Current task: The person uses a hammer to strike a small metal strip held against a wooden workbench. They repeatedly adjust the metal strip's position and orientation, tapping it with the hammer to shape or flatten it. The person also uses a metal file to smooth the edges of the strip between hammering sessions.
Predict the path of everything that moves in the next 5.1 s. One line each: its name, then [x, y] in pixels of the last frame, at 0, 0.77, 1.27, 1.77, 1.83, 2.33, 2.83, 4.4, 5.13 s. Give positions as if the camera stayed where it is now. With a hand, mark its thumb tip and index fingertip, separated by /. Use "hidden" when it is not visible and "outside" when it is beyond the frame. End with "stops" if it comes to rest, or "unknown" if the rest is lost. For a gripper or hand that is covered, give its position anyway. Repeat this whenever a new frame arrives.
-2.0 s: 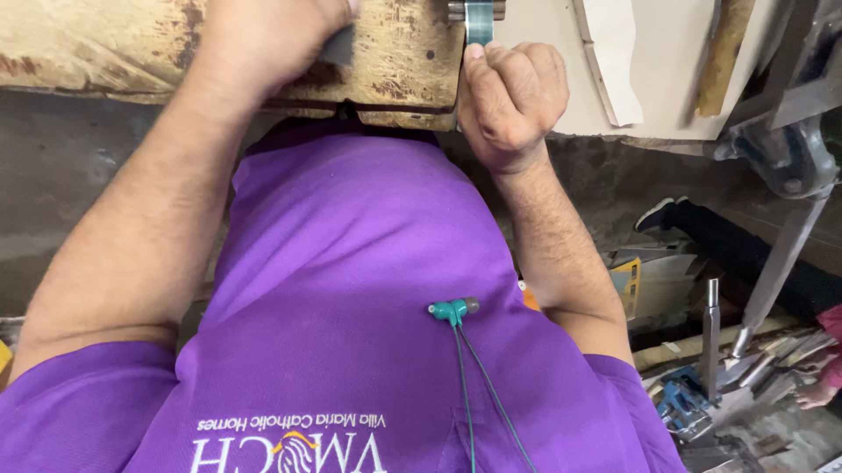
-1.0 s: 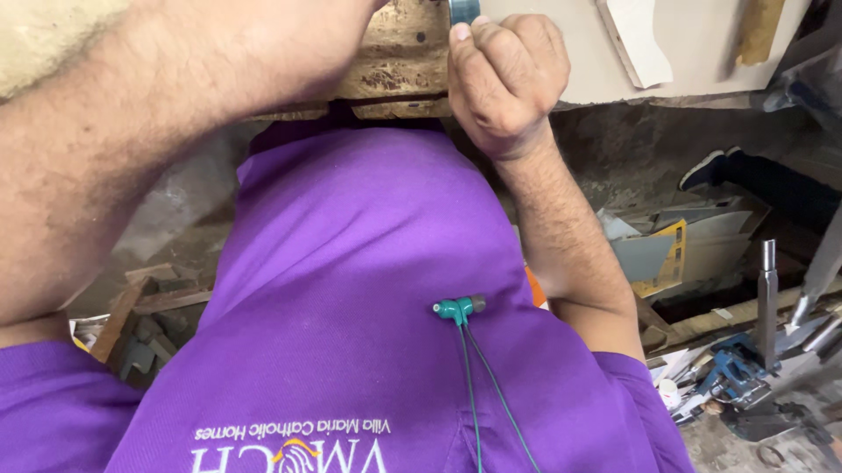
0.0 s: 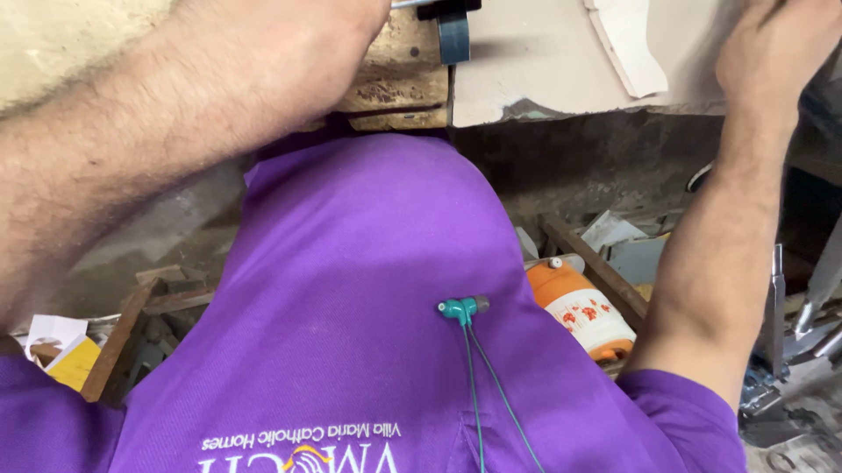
wooden-handled hammer: [636, 37] [503, 51] [499, 66] [513, 74] [532, 71] [721, 40] [706, 72] hidden hidden
flat dark steel bar: [416, 4] [402, 4] [417, 11] [421, 19] [421, 8] outside outside stops
curved white paper template: [624, 37] [624, 37] [624, 37] [624, 37] [624, 37] [624, 37] [624, 37] [445, 6] [435, 2]
left hand: [341, 21]/[344, 12] [339, 29]/[345, 19] [351, 34]/[355, 20] [355, 34]/[356, 15] [354, 32]/[357, 13] [276, 16]/[250, 12] [343, 1]/outside unknown
right hand: outside [511, 130]/[552, 38] [509, 143]/[539, 69] [517, 143]/[552, 69] [525, 146]/[566, 73] [657, 104]/[739, 20] [674, 89]/[713, 17] [451, 69]/[475, 31] [434, 84]/[464, 41]

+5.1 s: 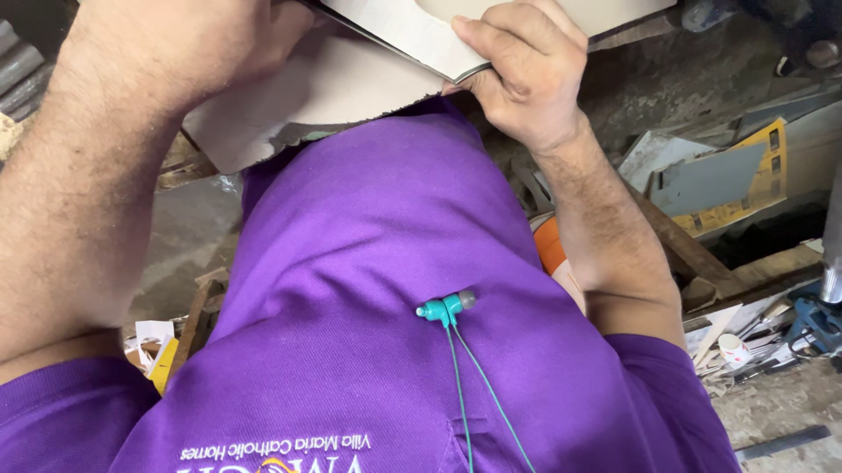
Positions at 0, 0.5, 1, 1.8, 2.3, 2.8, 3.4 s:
long thin steel strip: [375, 38] [415, 76] [355, 59] hidden hidden hidden hidden
curved white paper template: [395, 20] [430, 48] [353, 23] [234, 67] stops
long steel cutter lever: [834, 217] [834, 217] [794, 196] [769, 184] [753, 204] [734, 218] [734, 231]
right hand: [438, 77]/[458, 24] [444, 68]/[446, 32] [470, 70]/[444, 36] [733, 266]/[762, 271] [736, 281]/[737, 284] [715, 278]/[726, 287] [711, 285]/[729, 291]

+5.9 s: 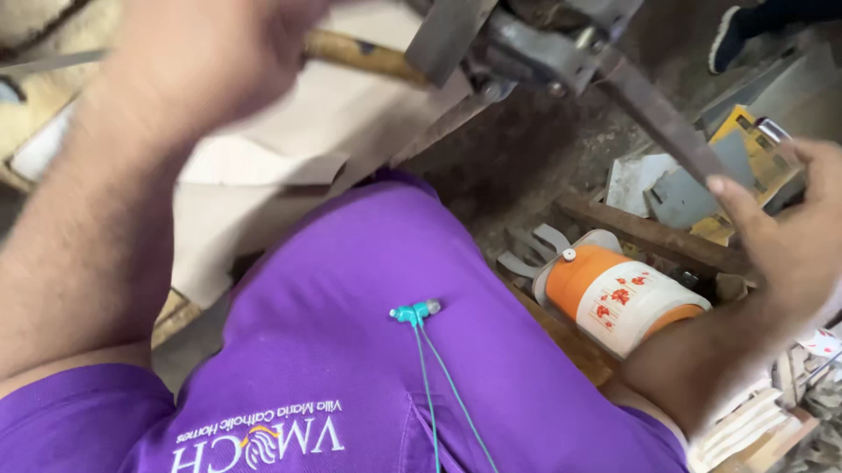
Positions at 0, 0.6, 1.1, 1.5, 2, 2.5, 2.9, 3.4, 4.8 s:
wooden-handled hammer: [353, 51] hidden hidden hidden hidden [403, 89] [555, 208] [725, 131] [607, 121]
long thin steel strip: hidden [280, 158] [279, 151] [299, 157] [425, 125] [306, 117] [516, 124] [541, 146] [381, 76]
curved white paper template: [230, 160] [258, 134] [279, 135] [305, 134] [426, 100] hidden hidden hidden hidden
long steel cutter lever: [684, 138] [729, 125] stops
right hand: [695, 178]/[737, 164] [335, 190]/[303, 113] [363, 156]/[358, 123] [404, 154]/[389, 131] [437, 126]/[454, 72] [438, 108]/[447, 93] [540, 235]/[560, 214] [702, 146]/[720, 128] [582, 169]/[644, 98]

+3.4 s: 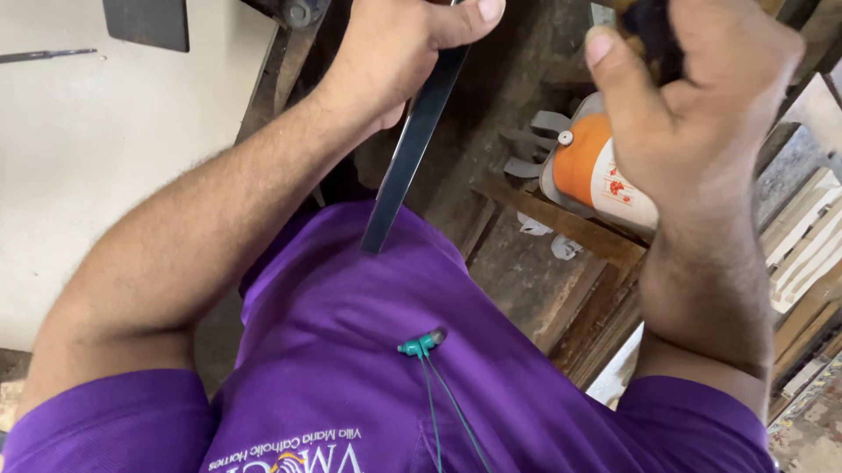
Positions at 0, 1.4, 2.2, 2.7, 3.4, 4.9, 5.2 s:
wooden-handled hammer: [645, 24] [466, 80] [350, 71] [296, 66] stops
long thin steel strip: [424, 112] [162, 135] [142, 202] [134, 229] [142, 244] [162, 245] [155, 253]
curved white paper template: hidden hidden [168, 235] [105, 228] [101, 243] [103, 257] [82, 274]
left hand: [497, 1]/[477, 12] [211, 67]/[206, 70] [185, 235]/[167, 223] unknown
right hand: [614, 59]/[631, 28] [447, 162]/[469, 69] [225, 127]/[180, 108] [251, 204]/[203, 167] [262, 194]/[226, 165] [267, 181]/[229, 167] [266, 184]/[232, 167]

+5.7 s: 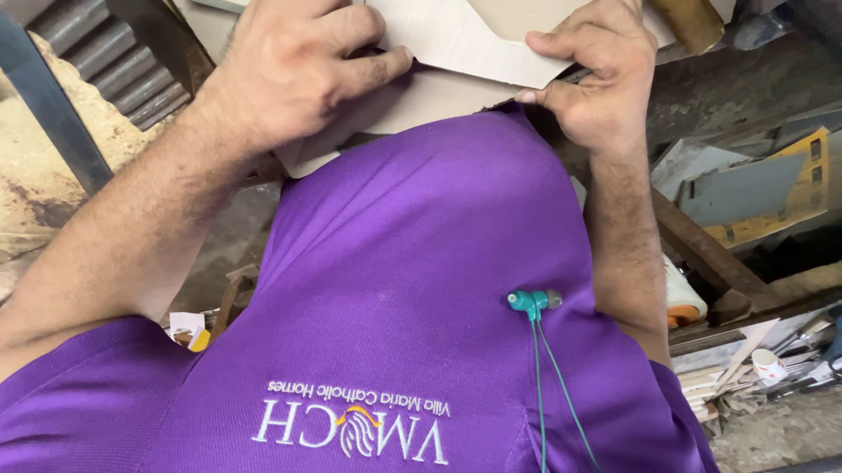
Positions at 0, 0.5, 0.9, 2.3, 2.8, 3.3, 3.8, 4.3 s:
long thin steel strip: [421, 66] [427, 68] [424, 66] hidden hidden hidden hidden outside
curved white paper template: [432, 32] [430, 36] [427, 35] [291, 164] stops
long steel cutter lever: hidden hidden hidden [804, 252] [737, 244] [839, 263] outside outside
right hand: [521, 85]/[537, 48] [524, 84]/[540, 44] [516, 86]/[533, 43] [838, 402]/outside [760, 338]/[789, 346] [804, 278]/outside [636, 99]/[668, 73] [478, 84]/outside

